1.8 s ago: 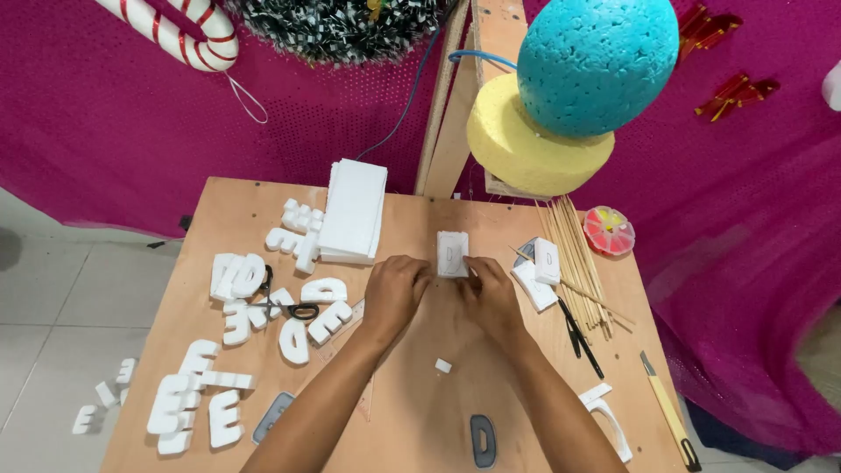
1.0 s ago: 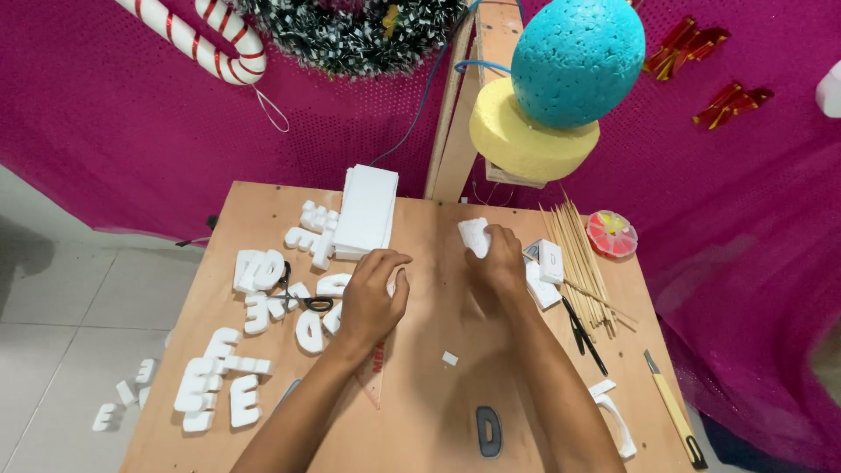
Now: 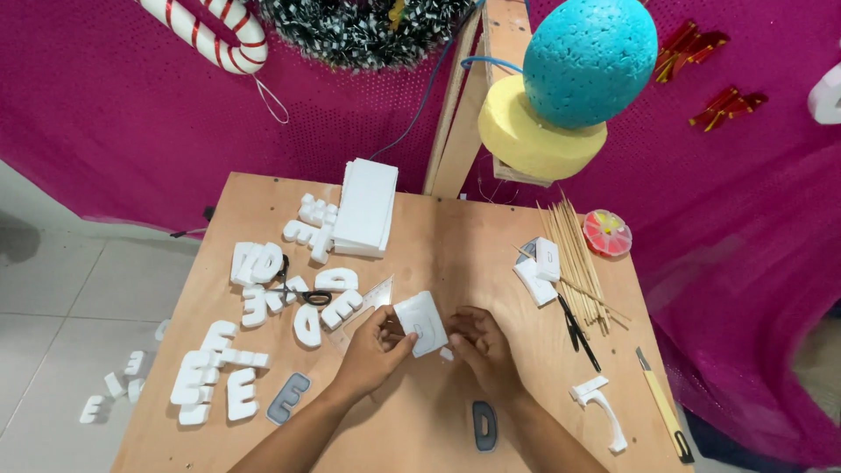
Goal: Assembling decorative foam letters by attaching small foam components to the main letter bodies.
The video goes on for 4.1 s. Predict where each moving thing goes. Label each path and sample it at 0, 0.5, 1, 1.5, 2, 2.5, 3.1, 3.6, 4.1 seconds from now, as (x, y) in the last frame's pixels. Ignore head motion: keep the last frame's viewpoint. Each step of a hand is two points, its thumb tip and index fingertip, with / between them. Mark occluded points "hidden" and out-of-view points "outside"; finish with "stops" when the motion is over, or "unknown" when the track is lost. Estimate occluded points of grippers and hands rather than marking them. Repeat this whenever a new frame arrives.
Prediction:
white foam letter D: (422, 325) (428, 332) (426, 334) (423, 334) (412, 320) (421, 320) (473, 313) (471, 299) (471, 266)
white foam block with D-shaped cutout: (422, 323) (428, 332) (425, 334) (432, 335) (523, 329) (535, 321) stops
left hand: (416, 335)/(412, 323) (422, 339)/(416, 321) (425, 343)/(417, 302) (406, 324)/(419, 308) (392, 310)/(408, 292) (410, 319)/(417, 302) (419, 333)/(422, 309) (417, 333)/(426, 317) (416, 286)/(420, 254)
right hand: (454, 338)/(455, 313) (445, 346)/(448, 328) (442, 349)/(445, 333) (446, 348)/(450, 331) (540, 338)/(537, 315) (435, 353)/(441, 324) (473, 316)/(481, 304) (473, 316)/(477, 289) (482, 278)/(483, 256)

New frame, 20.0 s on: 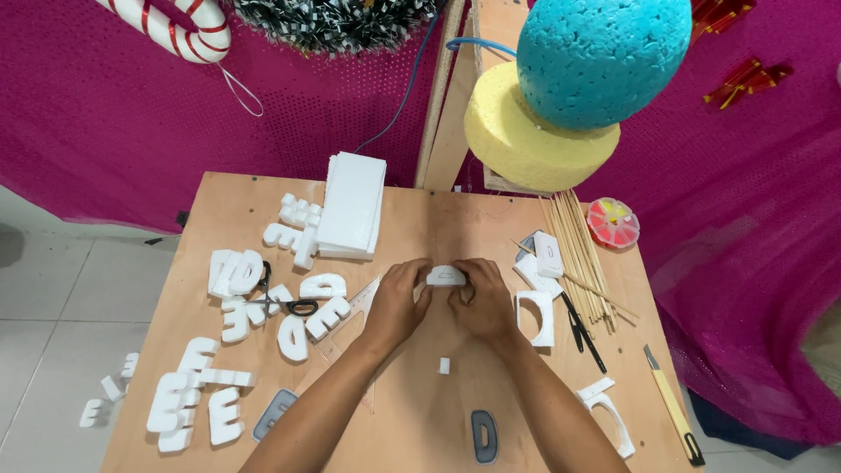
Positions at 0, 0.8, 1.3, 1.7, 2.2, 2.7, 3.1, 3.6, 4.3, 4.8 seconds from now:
white foam letter D: (445, 276) (446, 275) (446, 272) (446, 269) (445, 265) (467, 252) (506, 272) (453, 334) (450, 340) (454, 345)
left hand: (425, 289)/(429, 265) (426, 288)/(430, 265) (425, 285)/(429, 263) (425, 284)/(432, 273) (424, 280)/(432, 271) (413, 276)/(428, 260) (414, 290)/(423, 277) (445, 352)/(439, 330) (442, 358)/(445, 330) (449, 363)/(452, 332)
right hand: (458, 291)/(454, 267) (457, 291)/(454, 267) (458, 289)/(454, 266) (458, 286)/(454, 263) (457, 280)/(454, 261) (471, 265)/(482, 246) (508, 298)/(525, 276) (445, 362)/(469, 343) (459, 355)/(463, 337) (457, 354)/(455, 337)

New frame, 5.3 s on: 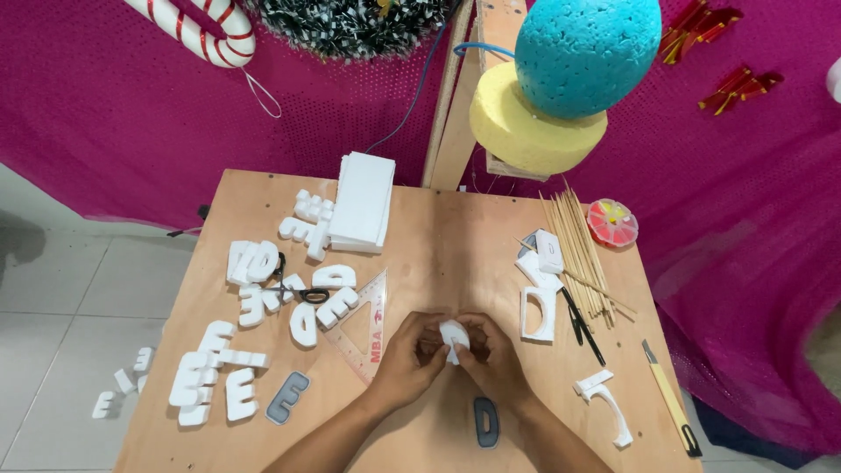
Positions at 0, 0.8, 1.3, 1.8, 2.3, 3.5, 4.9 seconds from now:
white foam letter D: (455, 335) (457, 347) (450, 340) (444, 349) (443, 351) (458, 338) (293, 276)
small white foam offcut: hidden hidden (552, 319) hidden hidden (564, 371) (564, 371)
left hand: (445, 346)/(447, 319) (444, 349)/(458, 323) (441, 341)/(448, 315) (437, 344)/(445, 319) (559, 373)/(581, 358) (415, 323)/(420, 320) (300, 273)/(298, 256)
right hand: (453, 345)/(453, 325) (464, 338)/(462, 336) (559, 321)/(549, 318) (552, 327)/(526, 321) (647, 342)/(614, 326) (451, 365)/(461, 312) (457, 352)/(455, 343)

